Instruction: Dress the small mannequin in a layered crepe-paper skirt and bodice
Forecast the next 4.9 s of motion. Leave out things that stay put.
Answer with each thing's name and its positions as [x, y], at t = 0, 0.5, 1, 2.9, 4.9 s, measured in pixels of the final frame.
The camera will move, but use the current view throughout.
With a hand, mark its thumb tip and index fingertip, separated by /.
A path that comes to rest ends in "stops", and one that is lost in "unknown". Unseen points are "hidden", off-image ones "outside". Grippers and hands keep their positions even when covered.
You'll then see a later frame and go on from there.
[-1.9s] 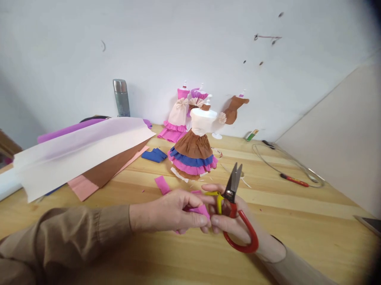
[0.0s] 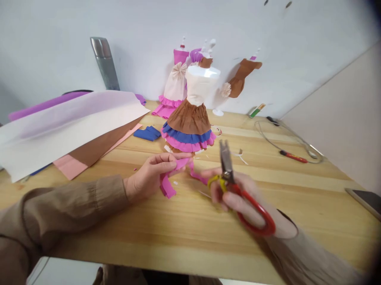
scissors with red and yellow handles: [231, 187] [225, 198] [220, 209] hidden [229, 199]
pink crepe-paper strip: [183, 165] [183, 164] [186, 167] [184, 166] [117, 141]
pink crepe-paper offcut: hidden hidden hidden [169, 189] [153, 159]
left hand: [182, 164]/[175, 170] [185, 169]/[173, 179] [188, 171]/[178, 186] [185, 172]/[176, 181] [132, 111]/[127, 114]

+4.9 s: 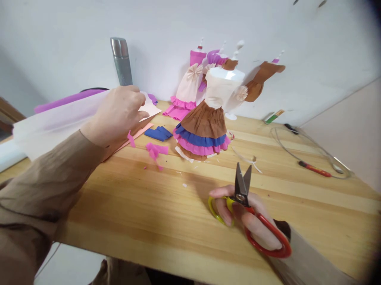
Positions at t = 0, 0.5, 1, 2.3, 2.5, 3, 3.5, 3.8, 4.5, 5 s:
scissors with red and yellow handles: [244, 207] [220, 207] [235, 207] stops
pink crepe-paper strip: [131, 139] [177, 130] [216, 198] [219, 181] [219, 184] [217, 187] [223, 182] [226, 180] [222, 182] [221, 184]
left hand: [147, 109]/[142, 113] [185, 97]/[184, 135] [230, 154]/[215, 179] [214, 181]/[211, 167] [219, 183]/[212, 171] [222, 178]/[221, 174] [214, 184]/[215, 165] [219, 190]/[223, 170] [223, 186]/[209, 194] [223, 185]/[214, 186]
right hand: [240, 213]/[209, 195] [220, 207]/[202, 178] [244, 184]/[216, 171] [223, 184]/[227, 189] [219, 185]/[222, 190] [219, 183]/[221, 189] [221, 186]/[212, 176] [221, 184]/[215, 177] [222, 189]/[217, 186] [224, 186]/[224, 194]

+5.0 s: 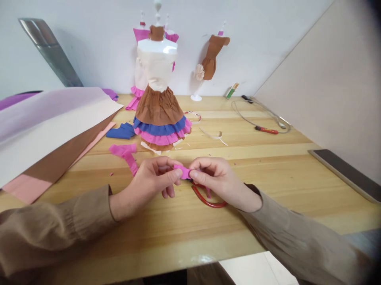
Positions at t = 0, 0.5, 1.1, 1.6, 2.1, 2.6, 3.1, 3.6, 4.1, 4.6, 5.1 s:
left hand: [185, 172]/[181, 175] [183, 171]/[176, 176] [180, 166]/[172, 177] [181, 165]/[172, 176] [179, 163]/[173, 179] [181, 165]/[172, 179] [180, 164]/[171, 177] [181, 165]/[172, 179] [174, 156]/[174, 178] [174, 156]/[177, 170] [178, 158]/[179, 171]

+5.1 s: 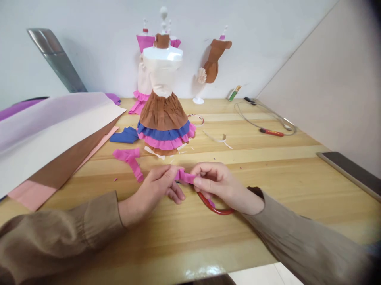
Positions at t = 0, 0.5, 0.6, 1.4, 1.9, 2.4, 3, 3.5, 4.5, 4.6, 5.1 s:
pink crepe-paper strip: [187, 177] [185, 184] [181, 188] [184, 191] [182, 195] [181, 197] [182, 201] [180, 197] [194, 183] [194, 183] [194, 179]
left hand: [184, 164]/[184, 176] [187, 172]/[189, 173] [185, 173]/[187, 170] [190, 177]/[190, 171] [187, 172]/[193, 179] [190, 174]/[190, 182] [190, 173]/[186, 186] [195, 175]/[195, 176] [195, 186]/[186, 202] [195, 185]/[185, 202] [198, 186]/[186, 201]
right hand: [191, 178]/[194, 185] [190, 194]/[180, 191] [186, 202]/[179, 191] [190, 183]/[188, 188] [187, 192]/[188, 195] [186, 190]/[186, 198] [184, 188]/[194, 202] [196, 177]/[199, 186] [198, 180]/[205, 184] [198, 178]/[202, 182] [194, 176]/[203, 180]

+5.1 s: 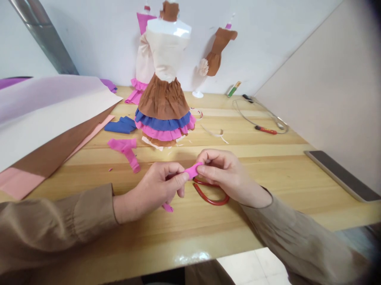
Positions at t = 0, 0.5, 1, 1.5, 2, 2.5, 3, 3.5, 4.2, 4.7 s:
left hand: [197, 176]/[183, 191] [195, 176]/[183, 191] [194, 176]/[184, 189] [190, 178]/[188, 161] [194, 180]/[191, 177] [191, 180]/[189, 170] [189, 179]/[182, 182] [190, 182]/[181, 185] [193, 184]/[182, 179] [191, 180]/[178, 177]
right hand: [194, 167]/[201, 172] [201, 163]/[205, 168] [206, 161]/[208, 163] [208, 159]/[212, 163] [203, 165]/[207, 169] [200, 168]/[204, 171] [192, 172]/[199, 177] [191, 172]/[201, 179] [190, 170]/[201, 179] [191, 174]/[196, 184]

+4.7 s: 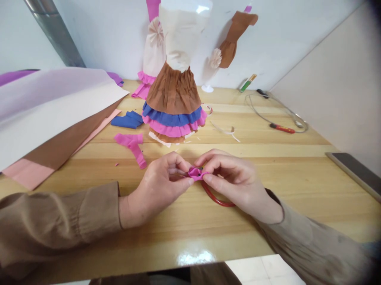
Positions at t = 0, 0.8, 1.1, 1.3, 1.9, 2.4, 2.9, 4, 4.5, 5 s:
pink crepe-paper strip: [196, 173] [195, 175] [195, 176] [195, 176] [194, 176] [187, 176] [191, 170] [193, 157] stops
left hand: [201, 179]/[187, 175] [195, 180]/[185, 174] [195, 181]/[185, 173] [195, 180]/[183, 172] [194, 179]/[184, 171] [190, 176]/[180, 162] [193, 175]/[185, 160] [188, 169]/[190, 145] [202, 159]/[187, 165] [196, 155]/[185, 164]
right hand: [201, 173]/[207, 183] [201, 178]/[206, 187] [201, 180]/[207, 188] [201, 180]/[208, 189] [199, 180]/[205, 188] [196, 179]/[202, 189] [201, 165]/[200, 169] [197, 160]/[207, 172] [198, 159]/[202, 172] [196, 159]/[194, 154]

